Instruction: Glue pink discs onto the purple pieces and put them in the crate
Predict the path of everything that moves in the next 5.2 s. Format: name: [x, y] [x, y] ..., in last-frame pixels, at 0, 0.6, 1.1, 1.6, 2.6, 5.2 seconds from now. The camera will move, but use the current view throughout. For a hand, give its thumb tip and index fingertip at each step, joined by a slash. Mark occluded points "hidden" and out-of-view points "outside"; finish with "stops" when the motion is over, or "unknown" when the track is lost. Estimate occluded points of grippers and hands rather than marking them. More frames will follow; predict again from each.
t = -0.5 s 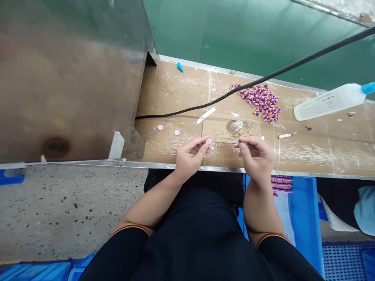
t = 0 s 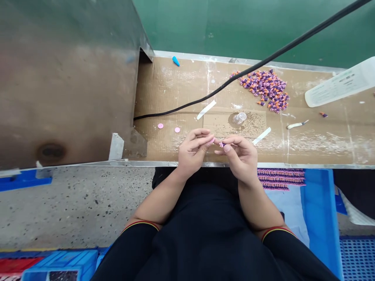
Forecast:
pink disc: [213, 139] [210, 143] [211, 145] [213, 144] [301, 191] hidden
purple and orange piece: [222, 145] [214, 145] [213, 146] [215, 146] [301, 189] hidden
left hand: [212, 142]/[215, 137] [208, 143]/[208, 143] [210, 147]/[210, 145] [210, 150]/[214, 145] [235, 146]/[236, 145] unknown
right hand: [223, 146]/[221, 144] [214, 148]/[213, 145] [214, 149]/[213, 146] [215, 149]/[214, 147] [299, 186]/[298, 188] [247, 115]/[242, 117]

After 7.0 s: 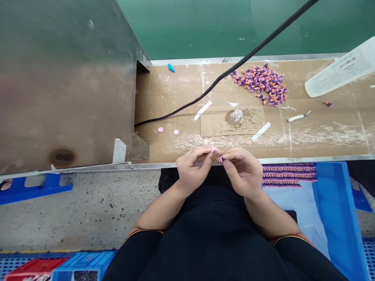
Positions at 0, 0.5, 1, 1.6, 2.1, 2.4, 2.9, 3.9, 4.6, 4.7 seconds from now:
pink disc: [213, 149] [207, 147] [210, 149] [213, 151] [214, 152] [215, 151] [242, 143] [316, 182] [305, 183] [305, 183]
purple and orange piece: [221, 159] [216, 158] [216, 153] [215, 153] [215, 154] [216, 153] [244, 143] [318, 181] [307, 182] [307, 182]
left hand: [213, 153]/[215, 149] [211, 147]/[208, 149] [210, 150]/[211, 147] [214, 154]/[214, 151] [213, 155]/[217, 153] [214, 156]/[218, 151] [212, 149]/[216, 144] [232, 149]/[234, 147] [234, 146]/[236, 144] [234, 145]/[235, 144]
right hand: [224, 160]/[220, 161] [220, 159]/[216, 160] [217, 155]/[214, 155] [216, 155]/[213, 153] [216, 156]/[213, 155] [216, 155]/[213, 152] [245, 142]/[240, 144] [319, 178]/[314, 179] [306, 184]/[303, 182] [306, 184]/[303, 182]

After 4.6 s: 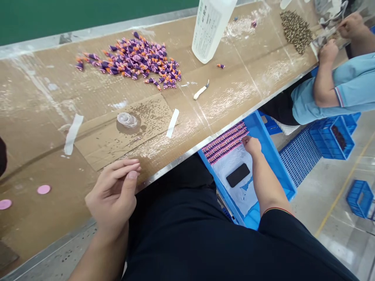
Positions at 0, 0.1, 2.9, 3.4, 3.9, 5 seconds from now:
purple and orange piece: hidden hidden hidden [114, 66] [115, 113] hidden

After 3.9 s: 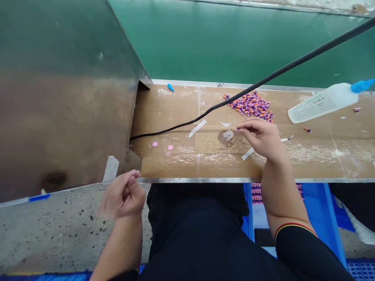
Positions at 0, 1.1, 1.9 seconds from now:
left hand: [134, 181]/[138, 174] [289, 97]/[268, 95] [292, 205]/[303, 206]
right hand: [240, 128]/[237, 130] [291, 101]/[282, 101] [277, 103]/[270, 107]

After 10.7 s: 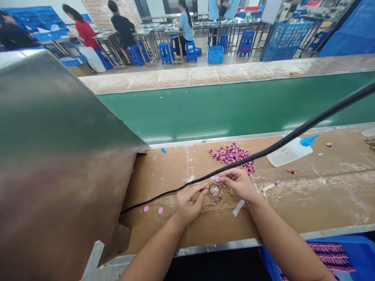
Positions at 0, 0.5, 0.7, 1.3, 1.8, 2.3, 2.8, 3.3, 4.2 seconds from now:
pink disc: [218, 179] [215, 196] [210, 196] [205, 193] [202, 190] [203, 189] [204, 194] [206, 197] [209, 198]
purple and orange piece: hidden hidden hidden [225, 180] [219, 188] [218, 190] [214, 201] [210, 201] [210, 200]
left hand: [206, 187]/[208, 185] [216, 198]/[213, 196] [211, 196]/[213, 197] [206, 194]/[205, 192] [202, 192]/[204, 189] [202, 190]/[204, 189] [205, 194]/[204, 193] [208, 199]/[203, 198] [208, 199]/[207, 199]
right hand: [216, 179]/[216, 178] [210, 201]/[212, 196] [208, 200]/[210, 194] [223, 184]/[222, 178] [221, 188]/[217, 188] [220, 189]/[214, 190] [218, 201]/[214, 200] [212, 202]/[207, 201] [213, 203]/[208, 202]

